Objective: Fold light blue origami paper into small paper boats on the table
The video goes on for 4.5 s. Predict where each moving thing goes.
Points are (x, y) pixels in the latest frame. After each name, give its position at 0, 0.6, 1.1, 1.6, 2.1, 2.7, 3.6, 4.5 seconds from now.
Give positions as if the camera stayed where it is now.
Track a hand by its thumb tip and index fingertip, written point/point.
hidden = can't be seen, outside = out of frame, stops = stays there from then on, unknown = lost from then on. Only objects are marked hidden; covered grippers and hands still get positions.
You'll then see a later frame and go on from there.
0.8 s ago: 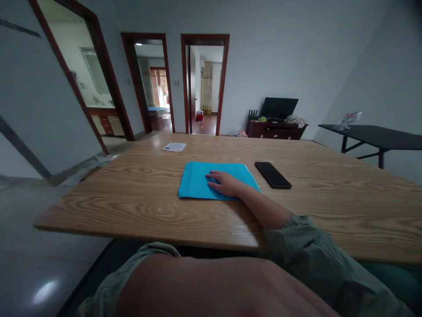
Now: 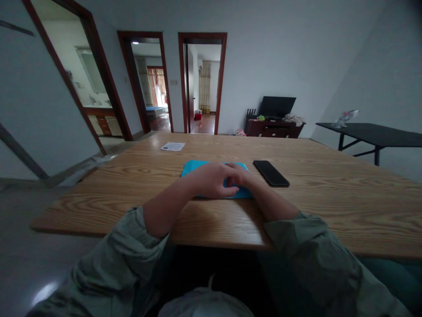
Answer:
bright blue origami sheet: (212, 174) (215, 170) (209, 164) stops
left hand: (235, 197)/(241, 190) (213, 185)/(212, 183) (208, 177)/(206, 171) stops
right hand: (223, 172)/(221, 167) (237, 164)/(238, 162) (237, 165)/(237, 161) (235, 166)/(235, 162) (236, 162)/(236, 158) (237, 163)/(239, 155) (228, 169)/(228, 160) (228, 164)/(226, 162)

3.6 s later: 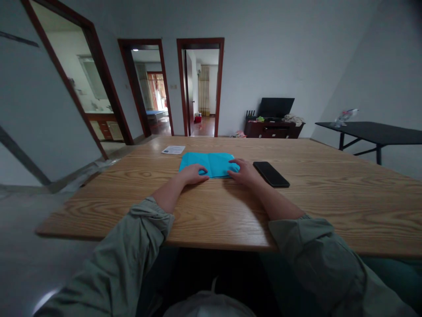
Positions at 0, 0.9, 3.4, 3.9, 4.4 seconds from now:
bright blue origami sheet: (211, 165) (211, 164) (219, 195) (221, 202) (221, 196)
left hand: (209, 178)/(207, 173) (210, 178)/(209, 172) (217, 177)/(219, 174) (223, 185)/(228, 177) (211, 192)/(216, 177)

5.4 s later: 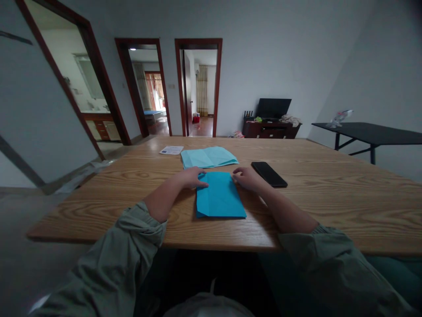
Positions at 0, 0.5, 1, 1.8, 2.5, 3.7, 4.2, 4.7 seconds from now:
bright blue origami sheet: (220, 195) (222, 193) (223, 190) (226, 156) (219, 173) (220, 186) stops
left hand: (208, 186)/(206, 173) (209, 185)/(206, 168) (206, 174)/(207, 168) (223, 189)/(231, 167) (206, 162)/(205, 161) (215, 186)/(220, 178) (218, 187)/(222, 183) (219, 191)/(223, 183)
right hand: (233, 175)/(233, 174) (226, 180)/(226, 170) (229, 176)/(233, 170) (238, 159)/(239, 160) (233, 168)/(232, 166) (227, 185)/(221, 177) (226, 188)/(221, 181) (226, 189)/(222, 182)

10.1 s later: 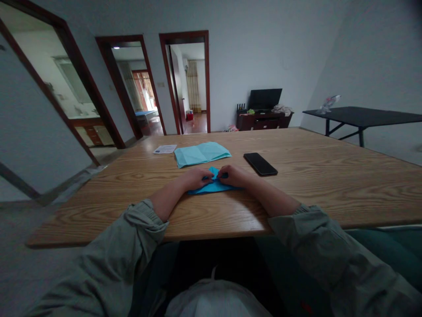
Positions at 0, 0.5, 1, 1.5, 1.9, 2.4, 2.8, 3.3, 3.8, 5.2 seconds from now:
left hand: (212, 182)/(216, 179) (212, 183)/(212, 184) (211, 184)/(213, 182) (212, 185)/(217, 183) (211, 185)/(216, 182) (210, 185)/(216, 182) (210, 185)/(217, 183) (208, 180)/(212, 176) (205, 181)/(207, 172) (205, 184)/(207, 182)
right hand: (222, 181)/(218, 179) (222, 181)/(217, 181) (221, 184)/(217, 184) (221, 183)/(218, 184) (218, 175)/(212, 171) (215, 175)/(212, 170) (215, 177)/(208, 172) (218, 175)/(212, 166) (221, 175)/(217, 168) (222, 184)/(220, 181)

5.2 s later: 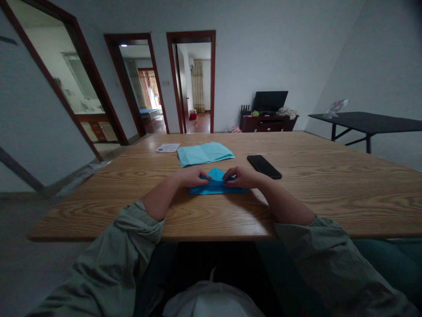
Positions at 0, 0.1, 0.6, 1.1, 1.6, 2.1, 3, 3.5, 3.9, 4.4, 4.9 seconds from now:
bright blue origami sheet: (217, 183) (217, 182) (217, 182) (214, 180) (215, 180) (215, 175) stops
left hand: (208, 184)/(210, 183) (208, 182)/(209, 182) (208, 185)/(208, 175) (207, 181)/(207, 172) (210, 186)/(208, 171) (209, 181)/(209, 176) (197, 176)/(201, 174) (196, 175)/(199, 175) (195, 177)/(197, 176) (195, 177)/(196, 177) (197, 174)/(197, 175)
right hand: (225, 186)/(223, 183) (225, 181)/(225, 181) (227, 178)/(227, 177) (223, 179)/(223, 174) (218, 183)/(221, 165) unknown

